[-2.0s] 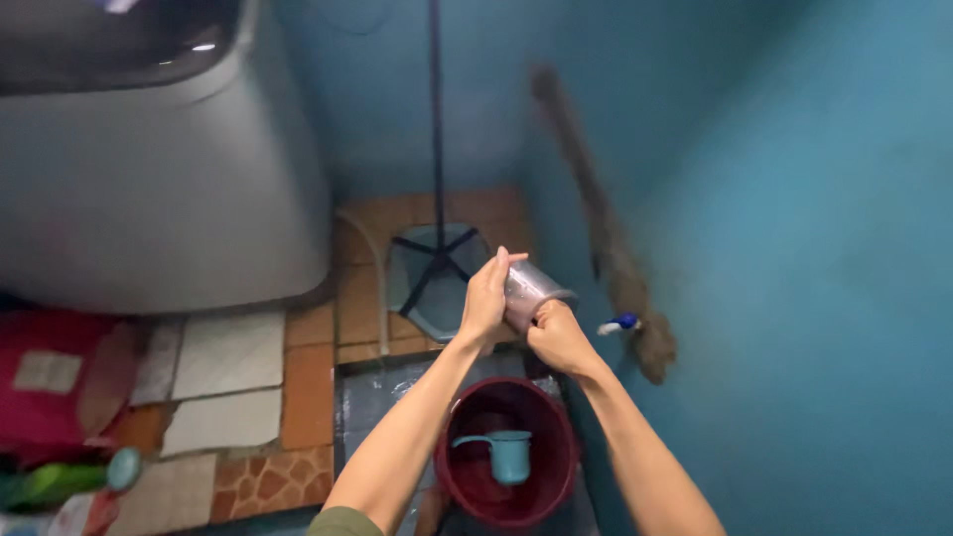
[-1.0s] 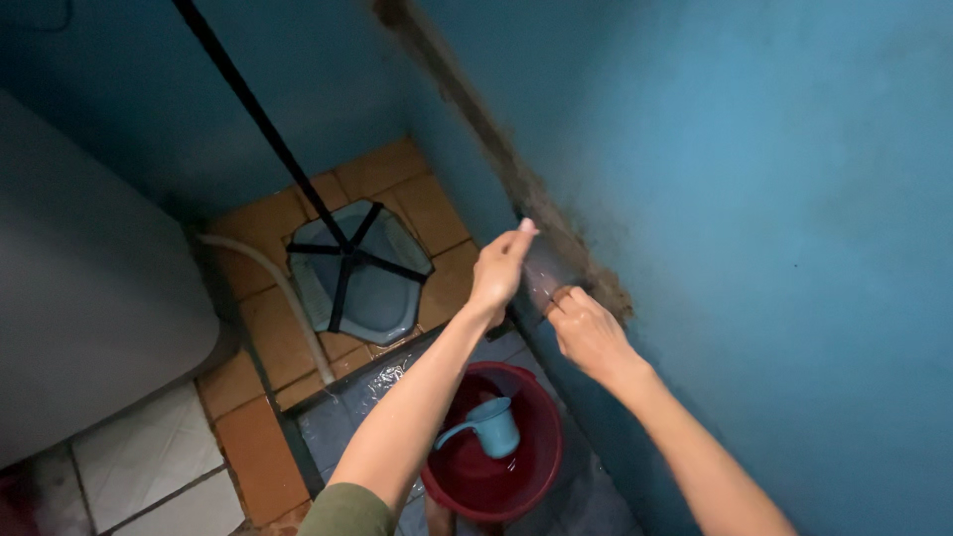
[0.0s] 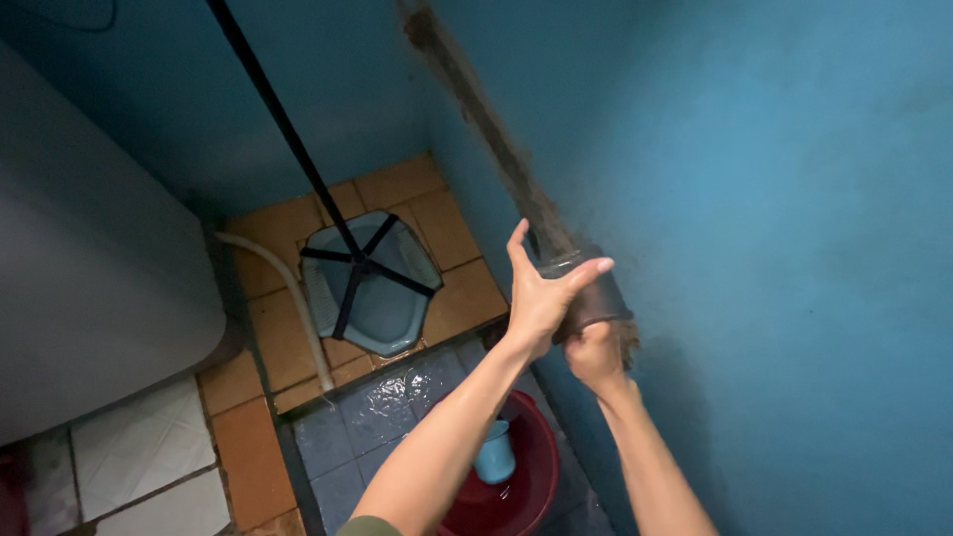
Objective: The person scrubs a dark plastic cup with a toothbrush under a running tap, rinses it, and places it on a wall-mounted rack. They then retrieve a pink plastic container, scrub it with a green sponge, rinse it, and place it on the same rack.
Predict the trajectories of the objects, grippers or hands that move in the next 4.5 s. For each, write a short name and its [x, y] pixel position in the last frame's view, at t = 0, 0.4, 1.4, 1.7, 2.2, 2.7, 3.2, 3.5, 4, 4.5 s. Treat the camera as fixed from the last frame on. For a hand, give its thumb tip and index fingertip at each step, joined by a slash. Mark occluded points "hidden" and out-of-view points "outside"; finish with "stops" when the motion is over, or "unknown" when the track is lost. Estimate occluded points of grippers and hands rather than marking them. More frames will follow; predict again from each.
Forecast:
dark translucent plastic cup: [584, 290] [594, 294] [558, 291] [549, 294] [517, 290] [494, 317] [527, 332] stops
green scouring sponge: hidden [591, 275] hidden hidden [531, 299] [560, 310] hidden hidden hidden hidden
blue tap handle: [601, 304] [601, 304] [601, 304] [601, 304] [601, 304] [586, 287] [546, 249] stops
left hand: [604, 265]/[528, 223] [616, 288]/[536, 218] [567, 277]/[563, 270] [544, 280]/[549, 276] [499, 262]/[527, 272] [470, 306]/[501, 304] [506, 320]/[528, 326] [517, 313]/[528, 320] [520, 314]/[533, 327] [513, 315]/[528, 330]
right hand: [563, 316]/[560, 289] [601, 297]/[586, 275] [534, 303]/[533, 290] [555, 299]/[546, 281] [553, 319]/[546, 307] [574, 318]/[573, 309] [529, 327]/[532, 323] [527, 343]/[524, 336] [523, 354]/[521, 357] [516, 354]/[520, 352]

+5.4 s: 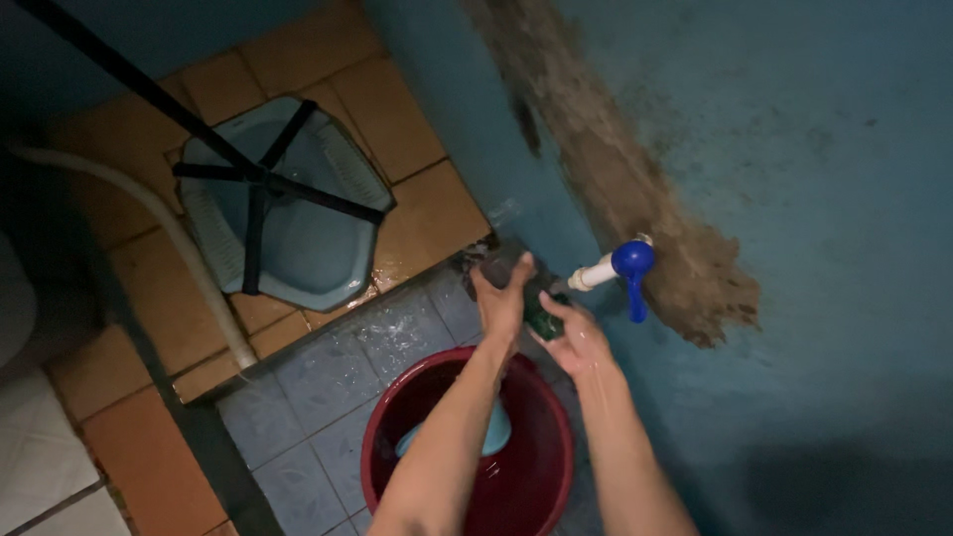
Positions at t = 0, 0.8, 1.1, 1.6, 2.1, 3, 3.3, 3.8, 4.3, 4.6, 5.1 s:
dark translucent plastic cup: [509, 274] [536, 279] [540, 284] [539, 284] [520, 278] [505, 280] [515, 301] [552, 300] [551, 274] [540, 279] [538, 274]
green scouring sponge: [545, 316] hidden hidden hidden [577, 303] [594, 302] [556, 299] hidden hidden hidden hidden
left hand: [528, 258]/[493, 254] [536, 302]/[523, 259] [537, 310]/[525, 260] [546, 310]/[526, 260] [500, 265]/[504, 260] [478, 275]/[511, 270] [482, 282]/[508, 285] [549, 265]/[528, 275] [547, 264]/[540, 267] [550, 256]/[551, 273] [545, 258]/[523, 274]
right hand: [547, 295]/[542, 288] [542, 314]/[530, 276] [551, 318]/[535, 278] [598, 306]/[597, 273] [585, 296]/[588, 284] [584, 281]/[586, 296] [565, 310]/[576, 289] [561, 333]/[562, 328] [554, 275]/[546, 264] [540, 290]/[532, 281] [537, 292]/[534, 276]

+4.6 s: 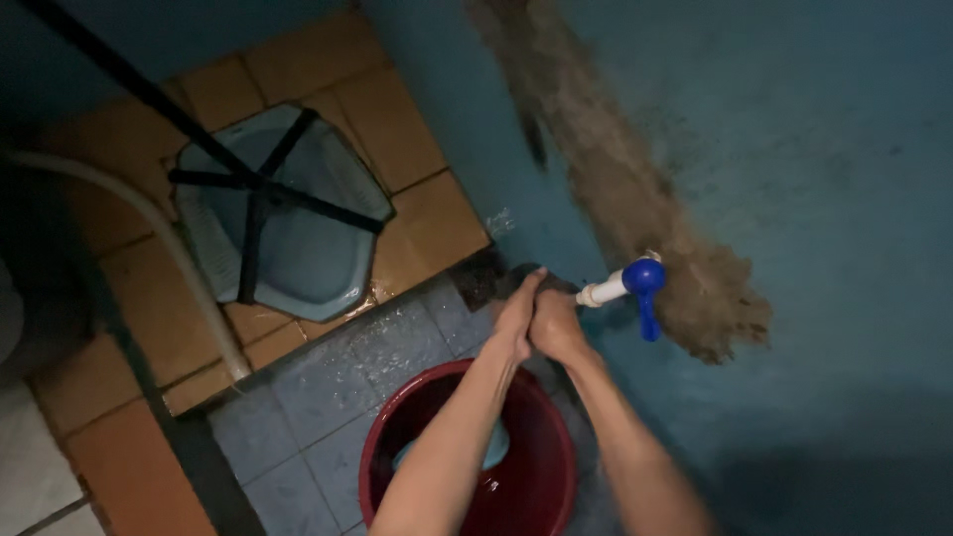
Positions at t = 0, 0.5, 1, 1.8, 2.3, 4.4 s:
dark translucent plastic cup: [536, 289] [535, 284] [539, 278] [494, 272] [483, 279] hidden
green scouring sponge: hidden hidden hidden [550, 318] [551, 286] hidden
left hand: [547, 266]/[547, 283] [542, 268]/[520, 283] [533, 257]/[552, 266] [518, 267]/[461, 262] [511, 295]/[459, 262] unknown
right hand: [535, 299]/[528, 290] [533, 301]/[531, 285] [529, 297]/[528, 285] [555, 300]/[549, 293] [543, 267]/[554, 244] unknown

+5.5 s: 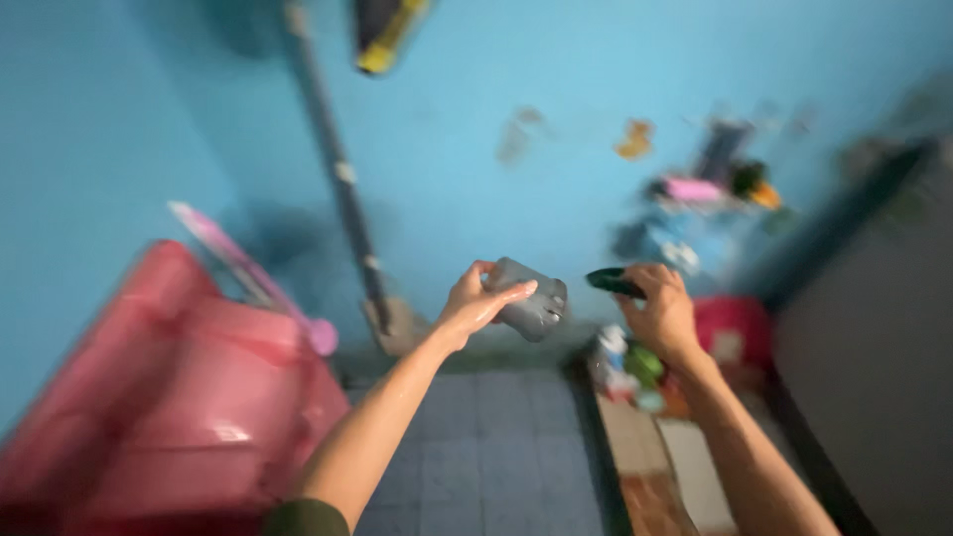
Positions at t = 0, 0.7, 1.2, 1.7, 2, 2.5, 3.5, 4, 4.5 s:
dark translucent plastic cup: [527, 298] outside outside outside [297, 131] [650, 284] [652, 171] [653, 139] [653, 150]
green scouring sponge: [615, 281] outside hidden hidden hidden hidden hidden hidden hidden
left hand: [535, 290]/[503, 274] outside outside outside/[121, 19] [278, 153]/[332, 156] [545, 273]/[563, 293] [621, 214]/[614, 197] [637, 178]/[625, 149] [649, 194]/[631, 155]
right hand: [621, 294]/[625, 278] outside unknown

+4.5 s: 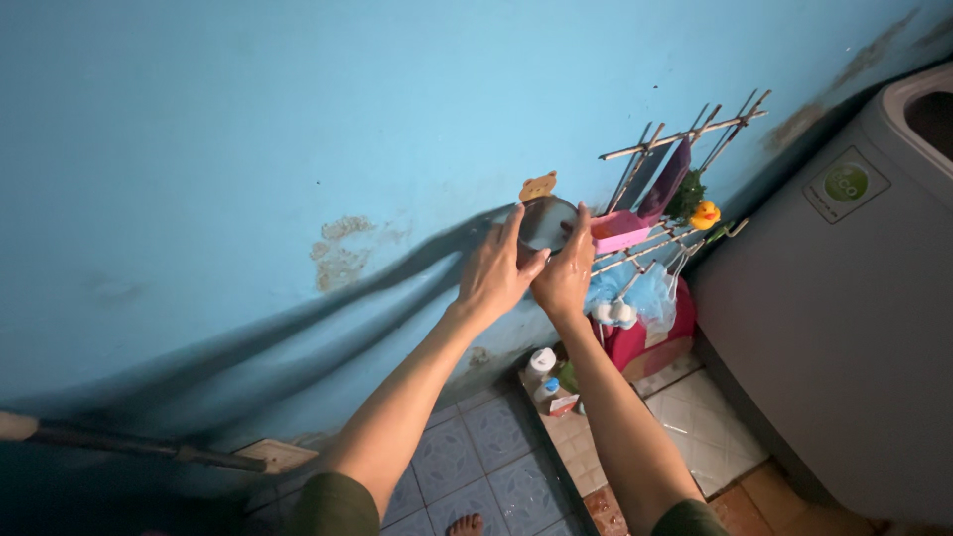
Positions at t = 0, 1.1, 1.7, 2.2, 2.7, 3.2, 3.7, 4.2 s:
left hand: [547, 256]/[516, 203] [542, 261]/[516, 209] [546, 266]/[521, 214] [546, 262]/[521, 211] [543, 253]/[532, 186] [591, 257]/[581, 184] [786, 389]/[815, 333] outside
right hand: [538, 247]/[586, 207] [515, 249]/[582, 209] [520, 254]/[581, 215] [528, 251]/[584, 210] [528, 248]/[571, 191] [575, 280]/[627, 231] [861, 406]/[897, 391] outside

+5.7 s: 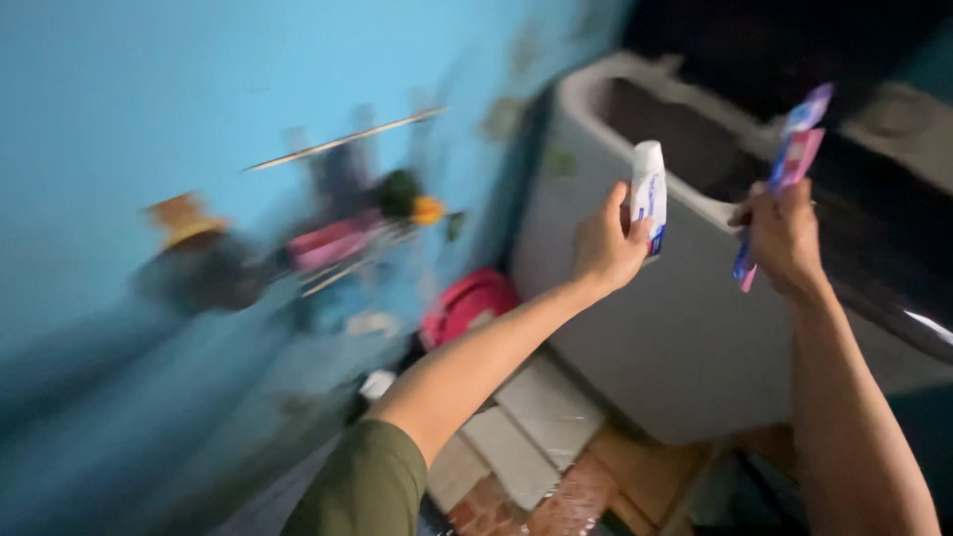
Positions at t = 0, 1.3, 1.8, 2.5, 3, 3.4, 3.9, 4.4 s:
dark translucent plastic cup: [216, 271] [216, 271] [216, 271] [224, 261] [223, 265] [237, 274] stops
bunch of toothbrushes: [782, 179] [259, 205] [252, 222] [269, 220] [273, 226] stops
white toothpaste tube: [648, 198] [188, 256] [197, 251] [242, 261] stops
pink plastic soap dish: [331, 243] [331, 243] [331, 243] [331, 243] [314, 244] [332, 254] [322, 301] [376, 306]
left hand: [644, 219]/[626, 186] [210, 270]/[180, 259] [220, 263]/[193, 253] [231, 280]/[218, 262] [200, 287]/[176, 266] [323, 327]/[316, 318] [292, 285]/[337, 289] [349, 291]/[386, 294]
right hand: [757, 192]/[770, 192] [239, 215]/[281, 211] [242, 240]/[265, 224] [269, 243]/[283, 243] [299, 266]/[304, 245] [329, 283]/[327, 268] [333, 348]/[320, 335] [368, 321]/[375, 298]

